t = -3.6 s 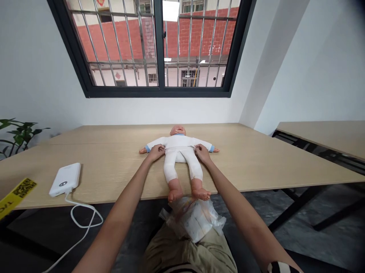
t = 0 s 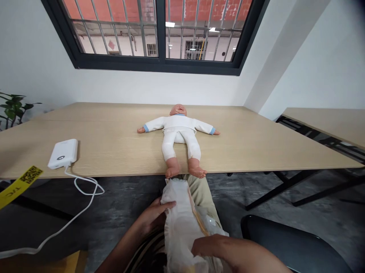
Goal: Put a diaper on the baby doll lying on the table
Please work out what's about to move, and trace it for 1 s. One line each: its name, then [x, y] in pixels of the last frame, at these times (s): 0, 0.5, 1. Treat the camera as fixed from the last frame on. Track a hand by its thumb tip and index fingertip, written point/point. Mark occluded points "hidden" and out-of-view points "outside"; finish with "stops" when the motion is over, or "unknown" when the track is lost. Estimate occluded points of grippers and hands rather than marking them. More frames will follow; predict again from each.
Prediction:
white disposable diaper: [184, 226] [224, 210] [217, 192]
left hand: [177, 201]/[178, 200] [223, 184]/[227, 183] [202, 158]/[206, 160]
right hand: outside/[191, 271] [230, 195]/[219, 194] [255, 191]/[227, 191]

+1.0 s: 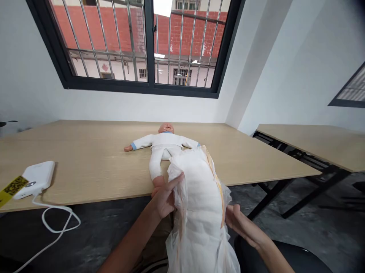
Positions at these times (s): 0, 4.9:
white disposable diaper: [200, 209] [165, 172]
left hand: [185, 175]/[189, 176] [148, 153]/[153, 154]
right hand: [232, 204]/[211, 207] [190, 156]/[190, 150]

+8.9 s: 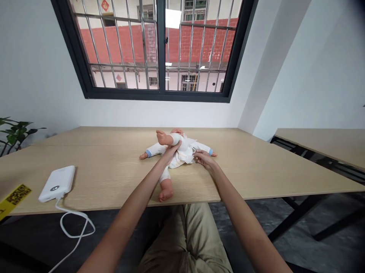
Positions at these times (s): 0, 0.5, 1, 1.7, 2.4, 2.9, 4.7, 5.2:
right hand: [192, 155]/[195, 153] [192, 154]/[195, 154] [204, 143]/[207, 142] [188, 145]/[188, 143] [187, 142]/[186, 142] [187, 145]/[186, 146] [194, 144]/[195, 142] [194, 145]/[195, 144]

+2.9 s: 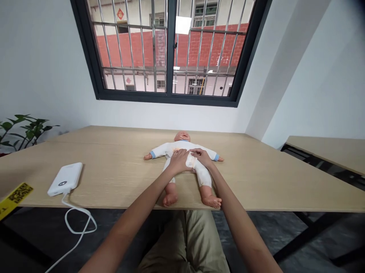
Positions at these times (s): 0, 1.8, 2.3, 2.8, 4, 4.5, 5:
right hand: [192, 149]/[190, 149] [198, 149]/[199, 146] [199, 149]/[200, 148] [199, 150]/[199, 148] [200, 150]/[201, 149] stops

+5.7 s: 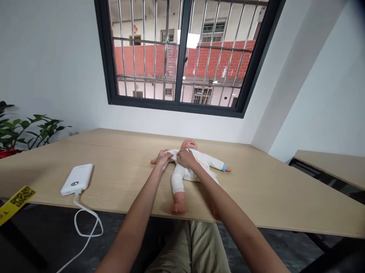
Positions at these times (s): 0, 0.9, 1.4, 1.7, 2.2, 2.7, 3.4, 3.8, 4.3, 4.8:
left hand: [175, 154]/[168, 150] [175, 152]/[174, 148] [184, 159]/[186, 155] [187, 161]/[189, 157] [186, 159]/[189, 159] [191, 161]/[194, 160] [190, 157]/[192, 159] stops
right hand: [179, 156]/[177, 157] [176, 156]/[177, 155] [188, 154]/[188, 159] [192, 156]/[192, 162] [202, 154]/[203, 158] [202, 161]/[200, 160] [205, 165]/[202, 165] [204, 163]/[202, 161] [205, 162]/[204, 159] [205, 163]/[201, 165]

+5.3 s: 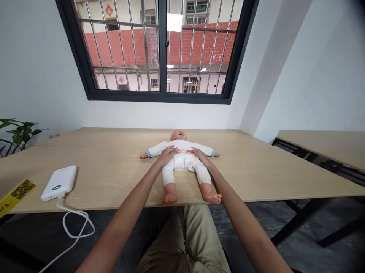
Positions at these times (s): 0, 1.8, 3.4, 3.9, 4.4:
baby doll in white outfit: [181, 152] [182, 151] [211, 234] [210, 233] [207, 231]
white disposable diaper: [183, 161] [183, 160] outside outside [196, 263]
left hand: [177, 149]/[180, 151] [182, 148]/[182, 147] [194, 257]/[178, 223] [202, 266]/[182, 228] [182, 251]/[180, 223]

